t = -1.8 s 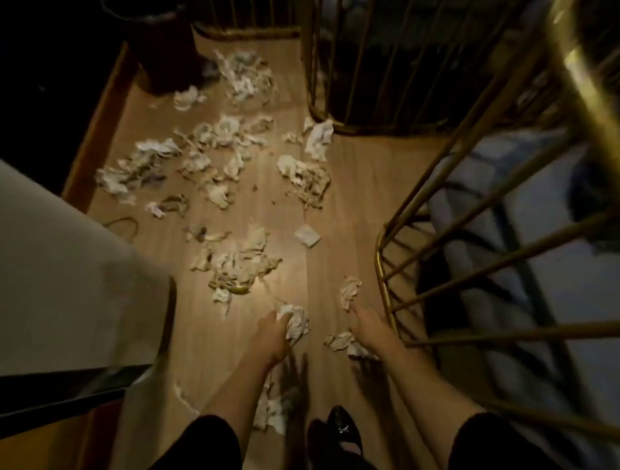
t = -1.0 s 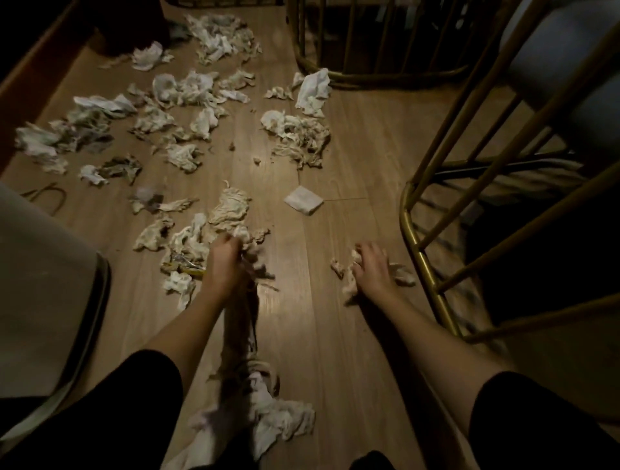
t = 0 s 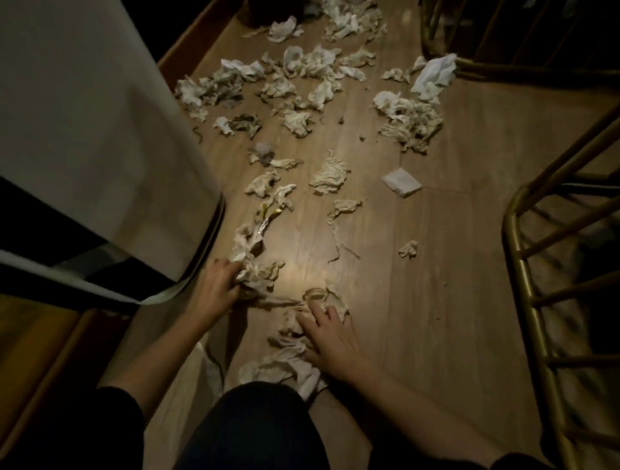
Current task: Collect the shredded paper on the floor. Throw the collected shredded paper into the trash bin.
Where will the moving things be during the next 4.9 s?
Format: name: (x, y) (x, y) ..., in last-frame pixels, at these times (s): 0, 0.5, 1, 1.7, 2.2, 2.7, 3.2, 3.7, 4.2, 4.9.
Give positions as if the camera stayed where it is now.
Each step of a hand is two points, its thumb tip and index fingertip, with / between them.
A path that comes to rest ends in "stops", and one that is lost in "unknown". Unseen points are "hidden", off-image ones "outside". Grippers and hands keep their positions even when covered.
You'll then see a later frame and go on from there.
bunch of shredded paper: (254, 272) (233, 333) (346, 229) (383, 244) (370, 194) (363, 195) (343, 53) outside outside outside
crumpled paper scraps: (325, 305) (293, 322) hidden hidden hidden hidden hidden hidden hidden hidden
left hand: (238, 287)/(240, 273) (235, 371)/(234, 350) (303, 231)/(299, 232) (359, 241)/(359, 244) (325, 182)/(326, 180) (332, 184)/(337, 179) (310, 50)/(313, 52) outside outside outside
right hand: (303, 348)/(300, 313) (301, 307)/(297, 294) (399, 218)/(387, 209) (414, 257)/(400, 242) (400, 191)/(393, 186) (396, 195)/(388, 195) (386, 36)/(374, 37) outside outside outside

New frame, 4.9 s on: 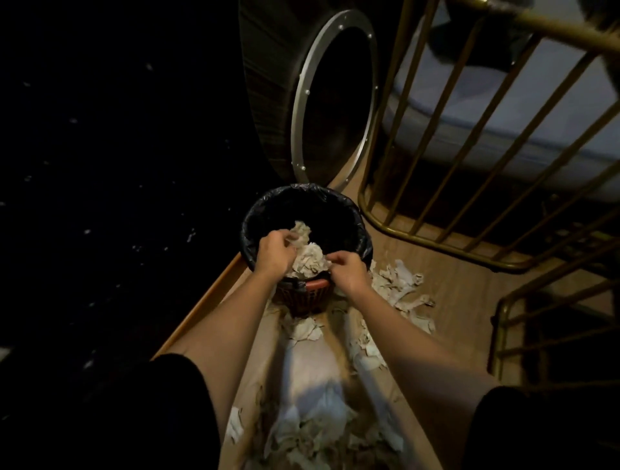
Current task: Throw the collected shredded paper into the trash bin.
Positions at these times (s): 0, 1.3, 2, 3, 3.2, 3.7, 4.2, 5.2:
clump of beige shredded paper: hidden outside outside outside outside outside (290, 355) hidden
left hand: (290, 245)/(295, 236) outside outside outside outside outside (264, 385)/(264, 382) (231, 350)/(235, 338)
right hand: (333, 265)/(327, 258) outside outside outside outside outside (311, 379)/(308, 391) (275, 333)/(268, 328)

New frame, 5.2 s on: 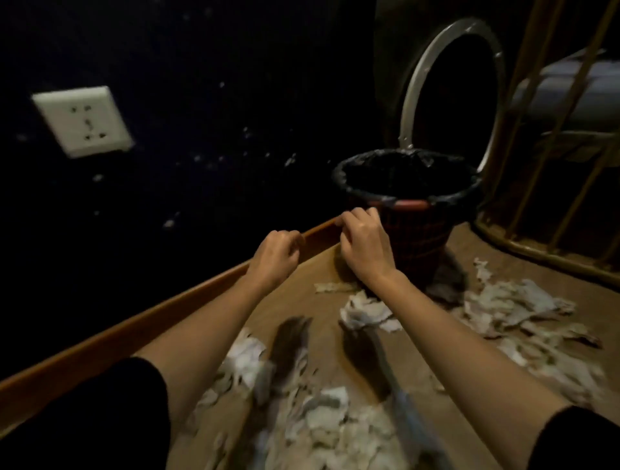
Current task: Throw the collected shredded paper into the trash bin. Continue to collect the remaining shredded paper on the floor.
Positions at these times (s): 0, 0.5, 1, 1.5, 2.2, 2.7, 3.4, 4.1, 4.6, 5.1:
bundle of torn tissue scraps: (344, 426) (344, 426) (344, 426) (344, 426) (344, 426) (344, 426) (344, 426) (344, 426) outside outside
left hand: (294, 246)/(303, 240) outside outside unknown
right hand: (350, 229)/(343, 223) outside outside outside outside outside outside outside outside outside

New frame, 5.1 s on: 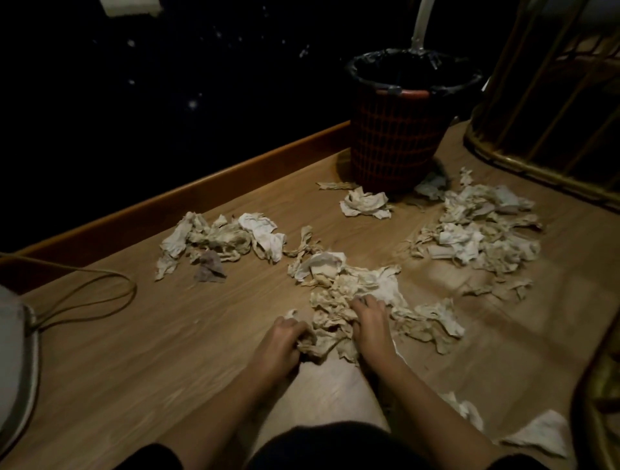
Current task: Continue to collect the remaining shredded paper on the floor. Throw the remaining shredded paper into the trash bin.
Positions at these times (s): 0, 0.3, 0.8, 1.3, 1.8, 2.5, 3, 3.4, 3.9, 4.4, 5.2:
bundle of torn tissue scraps: (334, 310) (341, 262) (351, 282) (401, 134) (407, 92) hidden hidden hidden hidden hidden hidden
white and grey paper scraps: (221, 240) (221, 240) (221, 240) (221, 240) (221, 240) (221, 240) (205, 240) (199, 236) (204, 243) (211, 236) (184, 247)
twisted paper strip: hidden hidden hidden hidden hidden hidden (325, 249) (323, 239) (315, 253) (302, 261) hidden
left hand: (305, 343)/(315, 342) (293, 262)/(298, 252) (336, 274)/(342, 261) (381, 111)/(392, 96) (412, 53)/(417, 31) (292, 226)/(297, 214) (255, 275)/(262, 276) (230, 242)/(237, 221) (211, 270)/(225, 270) (232, 246)/(244, 241) (181, 261)/(165, 233)
right hand: (363, 324)/(349, 301) (391, 265)/(386, 246) (388, 298)/(373, 274) (440, 139)/(423, 120) (420, 70)/(426, 63) (306, 238)/(307, 232) (258, 331)/(256, 325) (324, 268)/(329, 256) (333, 271)/(333, 268) (318, 289)/(314, 289) (186, 256)/(180, 217)

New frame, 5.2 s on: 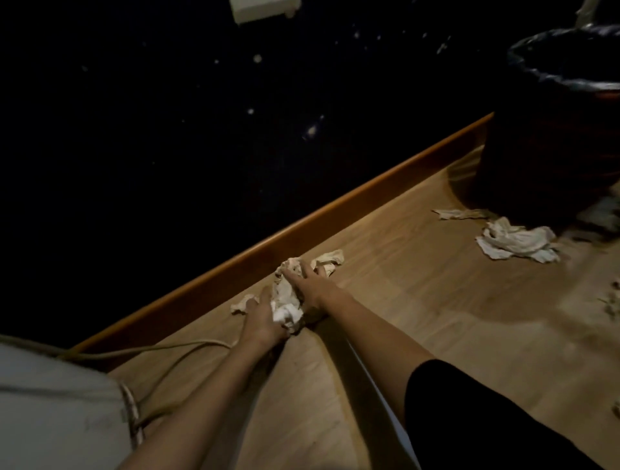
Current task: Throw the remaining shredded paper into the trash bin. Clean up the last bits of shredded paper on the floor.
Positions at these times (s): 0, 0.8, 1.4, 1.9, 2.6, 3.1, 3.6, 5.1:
white and grey paper scraps: (287, 300) (387, 257) outside hidden hidden hidden hidden hidden
crumpled white tissue: (518, 241) (518, 241) (518, 241) (518, 241) (518, 241) (518, 241) (520, 240) outside
left hand: (295, 327)/(269, 288) (363, 255)/(375, 239) outside (616, 31)/outside (444, 175)/(454, 174) (316, 282)/(324, 274) (460, 237)/(463, 219) outside
right hand: (299, 319)/(284, 267) (444, 240)/(435, 239) outside outside (573, 113)/(600, 74) (385, 286)/(385, 269) (493, 250)/(494, 228) outside

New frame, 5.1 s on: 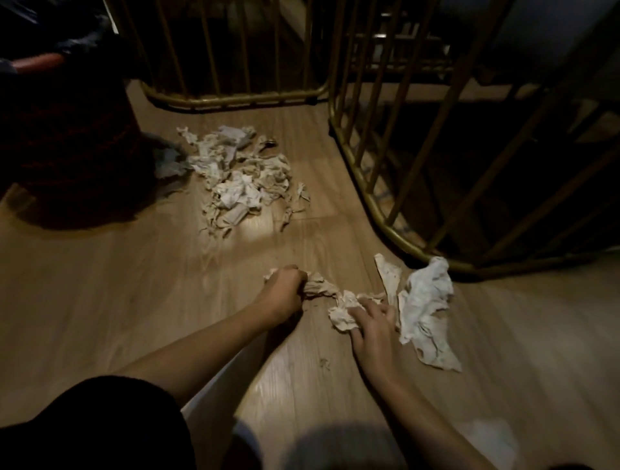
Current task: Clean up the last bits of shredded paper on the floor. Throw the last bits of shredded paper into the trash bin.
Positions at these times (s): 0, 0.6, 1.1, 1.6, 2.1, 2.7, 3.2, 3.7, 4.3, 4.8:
crumpled white tissue: (347, 310) (405, 320) (405, 283) (183, 103) (10, 45) hidden hidden hidden hidden hidden
large white tissue: (427, 310) (430, 295) (408, 284) (172, 94) outside hidden hidden hidden hidden hidden
beige paper scraps: (310, 284) (349, 337) (326, 299) (82, 31) outside hidden hidden hidden hidden hidden
left hand: (298, 292)/(299, 291) (339, 361)/(343, 346) (303, 304)/(301, 301) (100, 81)/(104, 77) outside (176, 143)/(178, 114) (396, 287)/(399, 264) (400, 344)/(413, 316) (184, 202)/(179, 174) (214, 195)/(203, 169)
right hand: (356, 333)/(347, 315) (411, 339)/(411, 316) (424, 302)/(418, 284) (201, 113)/(185, 93) (5, 44)/(9, 30) (204, 179)/(195, 168) (415, 346)/(421, 326) (453, 430)/(452, 408) (263, 193)/(258, 184) (271, 166)/(270, 167)

